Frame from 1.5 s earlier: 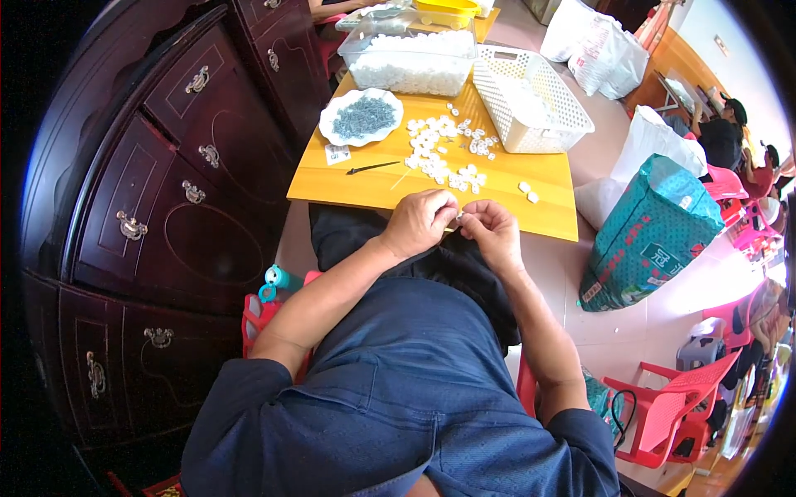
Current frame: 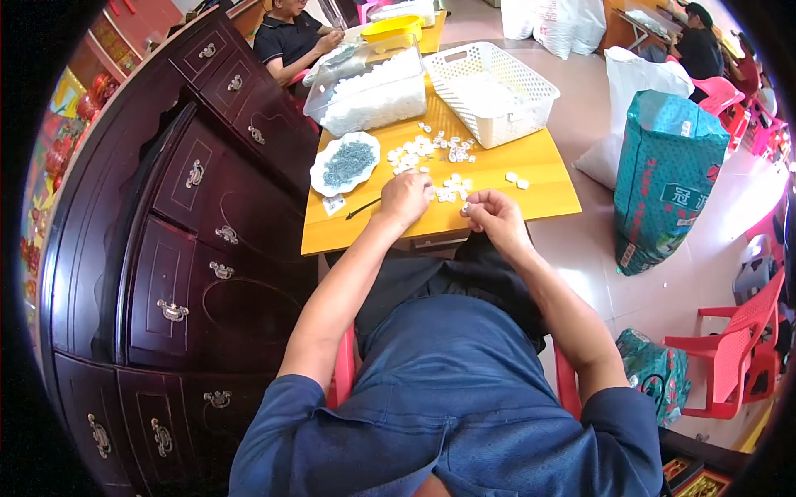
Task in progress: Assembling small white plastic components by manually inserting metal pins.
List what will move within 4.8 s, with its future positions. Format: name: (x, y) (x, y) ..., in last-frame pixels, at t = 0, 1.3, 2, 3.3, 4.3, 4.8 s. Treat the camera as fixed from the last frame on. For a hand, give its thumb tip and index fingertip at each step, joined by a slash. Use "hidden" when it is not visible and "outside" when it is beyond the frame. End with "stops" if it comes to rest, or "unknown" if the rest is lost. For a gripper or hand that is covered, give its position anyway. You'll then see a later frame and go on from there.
white plastic two-hole base piece: (466, 209) (455, 221) (460, 217) (452, 227) stops
left hand: (429, 189)/(429, 184) (434, 227)/(436, 216) (434, 227)/(432, 220) (439, 228)/(439, 218) stops
right hand: (468, 208)/(467, 204) (458, 222)/(456, 217) (465, 215)/(463, 210) (456, 226)/(453, 221) stops

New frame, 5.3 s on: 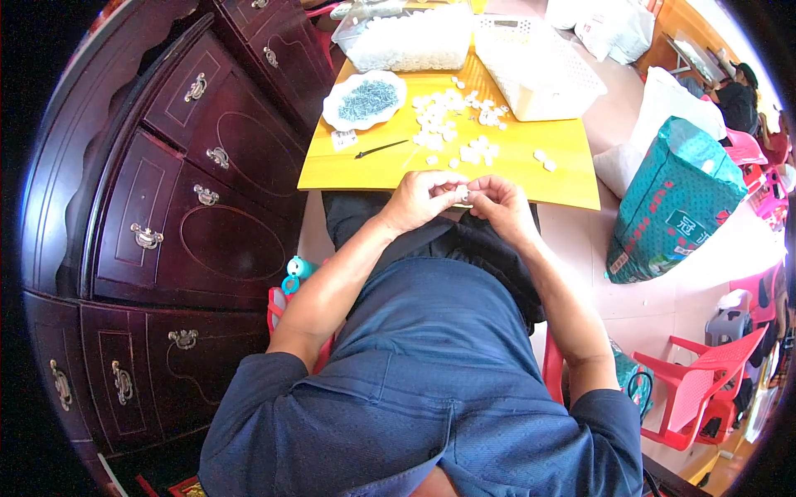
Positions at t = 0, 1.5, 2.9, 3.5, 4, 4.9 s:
white plastic two-hole base piece: (466, 196) (460, 193) (484, 176) (501, 170) (515, 166) hidden
white plastic oval cover piece: (461, 190) (458, 192) (484, 175) (501, 169) (515, 165) hidden
left hand: (460, 196)/(463, 185) (463, 199)/(464, 185) (487, 194)/(490, 174) (489, 189)/(496, 164) (450, 139)/(453, 129) (470, 125)/(467, 123)
right hand: (470, 194)/(468, 192) (470, 186)/(460, 193) (497, 187)/(485, 193) (498, 179)/(484, 182) (522, 175)/(521, 174) (519, 163)/(527, 164)

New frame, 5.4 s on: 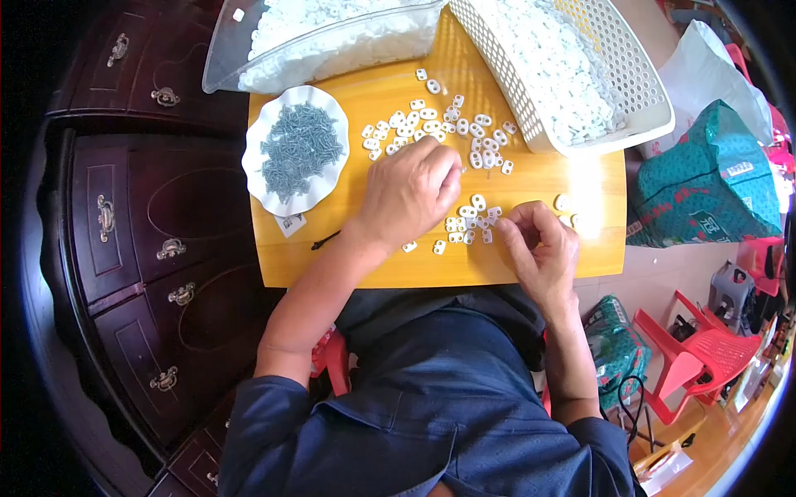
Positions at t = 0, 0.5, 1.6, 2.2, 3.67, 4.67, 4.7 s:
small metal pin: (463, 169) hidden hidden hidden hidden (441, 249) (440, 249)
left hand: (451, 172)/(448, 172) (451, 241)/(454, 235) (423, 223)/(419, 226) (395, 231)/(395, 234) (426, 249)/(422, 249) (437, 257)/(432, 253) (436, 255)/(431, 251)
right hand: (505, 222)/(513, 225) (472, 235)/(470, 240) (452, 192)/(455, 193) (495, 176)/(497, 166) (459, 227)/(460, 214) (479, 239)/(475, 235) (477, 241)/(474, 235)

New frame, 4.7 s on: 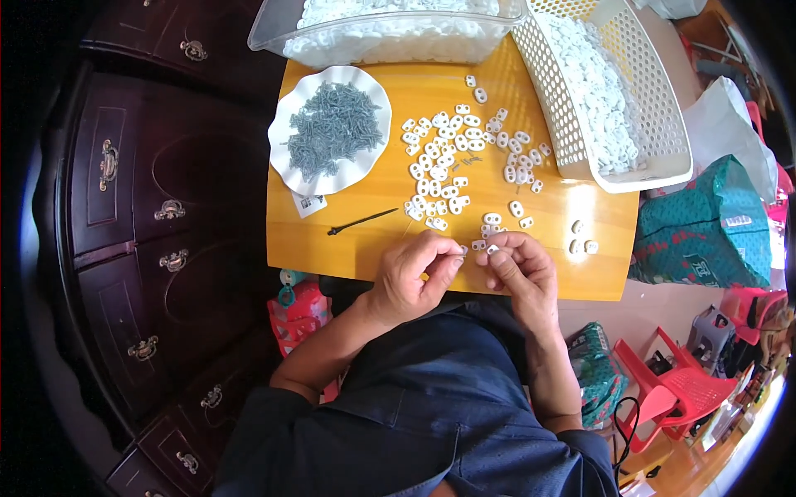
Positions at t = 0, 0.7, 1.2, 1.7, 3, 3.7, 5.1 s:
white plastic two-hole base piece: (493, 248) (489, 252) (486, 253) (482, 256) (525, 234) (507, 243) (500, 246)
white plastic oval cover piece: hidden hidden hidden hidden (492, 218) (484, 235) (485, 237)
small metal pin: (464, 253) (482, 250) (477, 251) (477, 255) hidden hidden hidden
left hand: (458, 259)/(455, 254) (477, 253)/(473, 248) (471, 252)/(467, 249) (471, 253)/(469, 250) (489, 223)/(491, 212) (480, 245)/(489, 225) (480, 247)/(490, 227)
right hand: (500, 251)/(496, 244) (494, 254)/(490, 242) (490, 256)/(487, 248) (484, 259)/(482, 249) (530, 239)/(529, 227) (512, 249)/(511, 236) (503, 252)/(502, 239)

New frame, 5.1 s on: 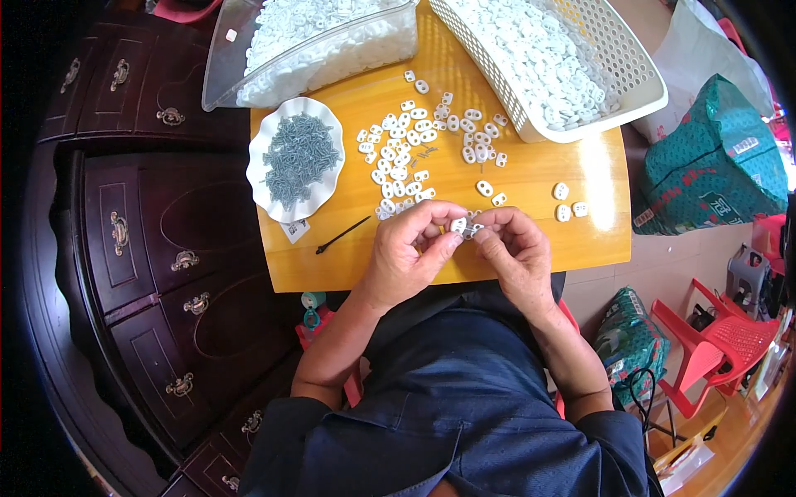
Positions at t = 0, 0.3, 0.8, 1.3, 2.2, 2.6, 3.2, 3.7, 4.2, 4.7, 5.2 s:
white plastic two-hole base piece: (476, 230) (476, 230) (475, 232) (470, 235) (472, 239) (475, 239) (520, 217) (573, 188) (572, 185) (570, 182) (569, 179)
white plastic oval cover piece: (458, 225) (458, 225) (460, 228) (465, 233) (472, 236) (475, 236) (520, 216) (573, 188) (572, 185) (570, 182) (569, 179)
white plastic two-hole base piece: (499, 199) (499, 199) (499, 199) (499, 199) (499, 199) (499, 199) (499, 199) (499, 199) (499, 199) (495, 201) (481, 264)
left hand: (456, 235)/(460, 213) (456, 235)/(461, 214) (461, 237)/(465, 216) (462, 240)/(476, 218) (474, 246)/(480, 219) (476, 244)/(484, 219) (472, 211)/(478, 191) (477, 173)/(479, 172) (460, 183)/(456, 180) (440, 230)/(439, 225) (452, 257)/(452, 251)
right hand: (481, 235)/(477, 223) (481, 236)/(477, 225) (480, 235)/(475, 226) (478, 236)/(472, 227) (487, 228)/(475, 242) (489, 230)/(476, 241) (532, 215)/(524, 226) (586, 189)/(587, 196) (534, 204)/(534, 192) (506, 204)/(504, 195) (508, 230)/(504, 231)

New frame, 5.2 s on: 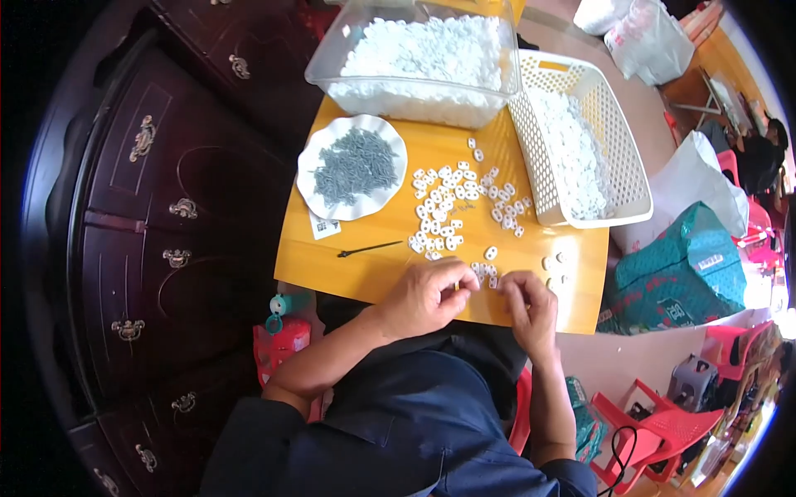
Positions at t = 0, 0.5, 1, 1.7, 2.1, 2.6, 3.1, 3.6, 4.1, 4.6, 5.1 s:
white plastic two-hole base piece: (480, 307) (454, 355) (443, 374) (444, 348) (444, 348) (447, 348) (445, 348) (443, 346) (445, 341) (485, 316) (500, 303)
left hand: (465, 292)/(469, 286) (455, 352)/(462, 343) (437, 378)/(443, 370) (440, 360)/(435, 353) (436, 353)/(433, 351) (436, 350)/(433, 348) (437, 351)/(436, 348) (435, 351)/(435, 349) (438, 343)/(437, 338) (452, 271)/(454, 257) (495, 234)/(487, 229)
right hand: (509, 285)/(506, 285) (461, 347)/(457, 345) (446, 365)/(445, 367) (451, 346)/(444, 340) (452, 346)/(448, 338) (455, 345)/(450, 339) (453, 345)/(449, 342) (452, 344)/(448, 341) (450, 340)/(449, 336) (492, 314)/(490, 310) (507, 300)/(506, 296)

